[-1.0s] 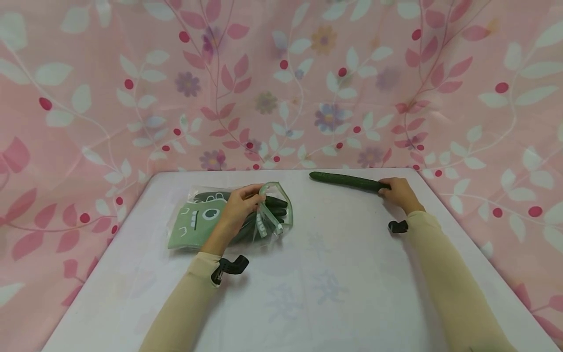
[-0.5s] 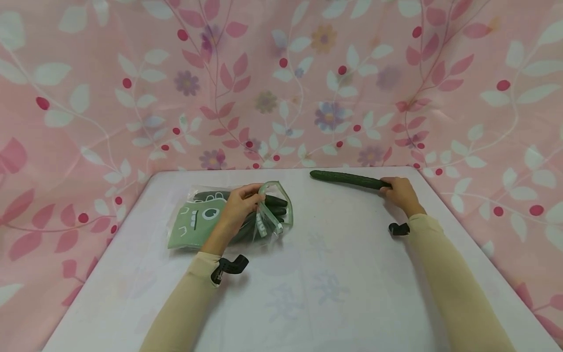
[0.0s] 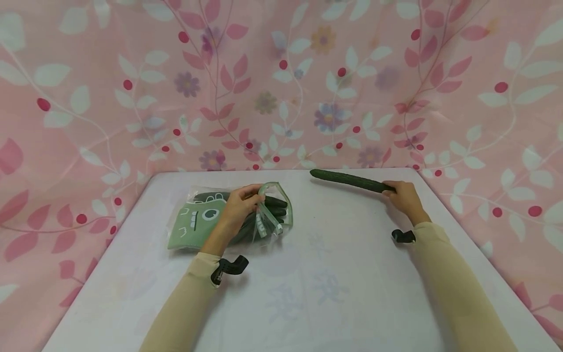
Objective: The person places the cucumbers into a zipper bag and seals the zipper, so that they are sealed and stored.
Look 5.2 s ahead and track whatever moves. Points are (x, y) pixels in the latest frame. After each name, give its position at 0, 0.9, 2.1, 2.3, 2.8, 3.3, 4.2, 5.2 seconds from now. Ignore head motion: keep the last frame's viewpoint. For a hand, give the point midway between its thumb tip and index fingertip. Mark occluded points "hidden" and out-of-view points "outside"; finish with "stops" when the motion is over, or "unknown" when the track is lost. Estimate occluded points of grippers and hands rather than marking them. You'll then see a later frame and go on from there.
long green cucumber: (354, 181) (346, 186) (316, 201) (309, 201) (295, 202) (288, 203) (275, 202) (269, 201)
right hand: (383, 187) (378, 193) (352, 204) (345, 205) (330, 206) (322, 206) (303, 205) (288, 203)

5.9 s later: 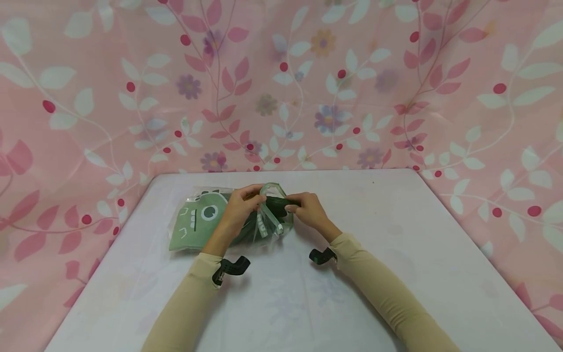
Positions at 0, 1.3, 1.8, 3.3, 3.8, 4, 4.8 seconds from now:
right hand: (282, 203) (292, 205) (290, 205) (286, 203) (304, 199) (295, 210) (281, 242)

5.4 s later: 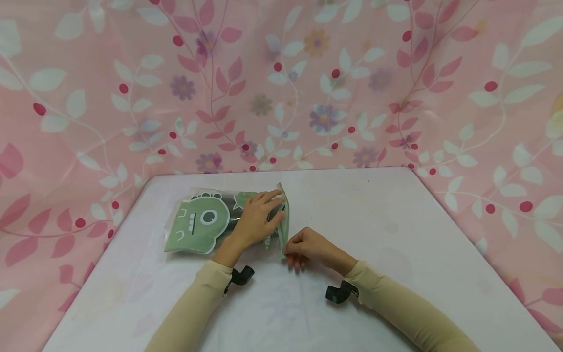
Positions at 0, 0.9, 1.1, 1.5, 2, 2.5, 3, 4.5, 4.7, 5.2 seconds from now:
left hand: (283, 206) (273, 207) (278, 237) (281, 254) (279, 247) (282, 250) stops
right hand: (282, 257) (282, 252) (283, 245) (283, 250) (288, 247) (287, 239) (285, 232) (283, 222) stops

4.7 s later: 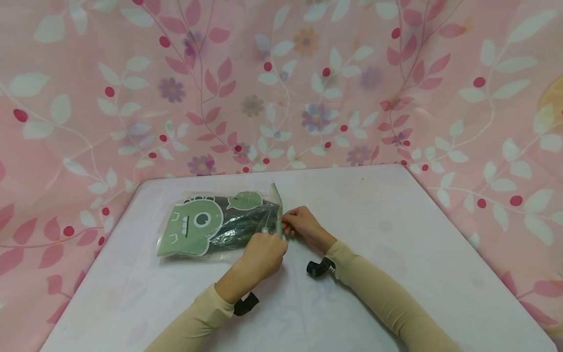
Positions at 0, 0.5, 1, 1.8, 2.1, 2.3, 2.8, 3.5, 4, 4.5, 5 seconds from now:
right hand: (278, 223) (278, 223) (277, 223) (279, 219) (279, 216) (279, 213) (278, 209) (278, 203) (278, 198) (279, 194) (279, 191)

